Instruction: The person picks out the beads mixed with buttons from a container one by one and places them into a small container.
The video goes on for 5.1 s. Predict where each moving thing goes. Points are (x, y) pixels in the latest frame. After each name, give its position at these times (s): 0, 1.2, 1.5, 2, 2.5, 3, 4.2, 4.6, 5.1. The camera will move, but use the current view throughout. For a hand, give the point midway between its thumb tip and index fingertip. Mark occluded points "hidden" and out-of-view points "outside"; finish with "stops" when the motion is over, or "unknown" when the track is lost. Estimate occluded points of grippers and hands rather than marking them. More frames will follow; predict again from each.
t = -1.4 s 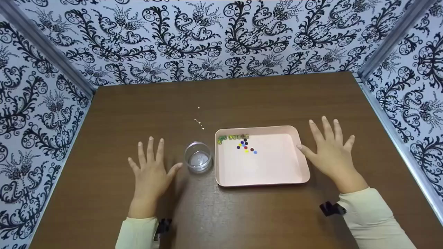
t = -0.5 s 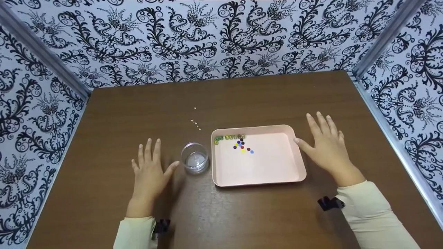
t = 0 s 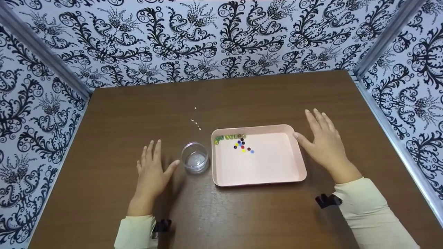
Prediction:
left hand: (170, 153) (179, 154) (180, 155) (183, 157) stops
right hand: (302, 124) (305, 114) (302, 112) (296, 110) (289, 112) (282, 113) (264, 122) (266, 120) (259, 125)

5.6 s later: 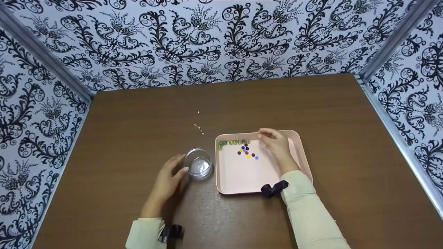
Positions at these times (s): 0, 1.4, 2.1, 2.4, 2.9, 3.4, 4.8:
right hand: (260, 135) (251, 141) (249, 142) (249, 142) stops

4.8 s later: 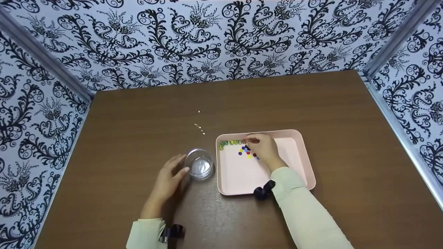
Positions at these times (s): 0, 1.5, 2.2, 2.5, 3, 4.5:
clear yellowish glass bead: (247, 141) (244, 139) (239, 140) (235, 141) (228, 145) (209, 151)
right hand: (247, 143) (247, 138) (241, 138) (237, 141) (230, 146) (210, 153)

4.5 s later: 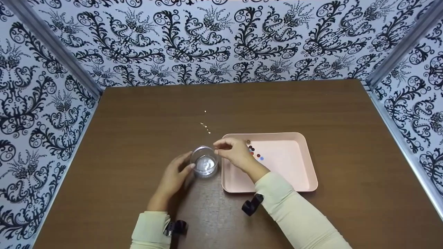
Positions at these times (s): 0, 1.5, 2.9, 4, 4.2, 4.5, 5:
clear yellowish glass bead: (215, 149) (204, 154) hidden hidden hidden hidden hidden
right hand: (216, 151) (204, 156) (202, 152) (213, 147) (217, 145) (223, 142) (228, 137)

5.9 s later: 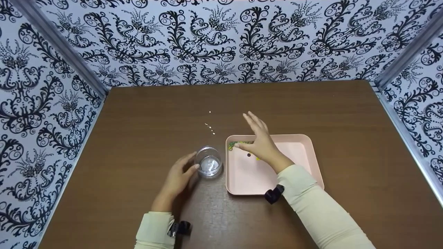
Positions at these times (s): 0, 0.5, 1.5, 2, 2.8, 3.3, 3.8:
right hand: (240, 131) (245, 130) (250, 134) (252, 137) (253, 141) (253, 143) (254, 145)

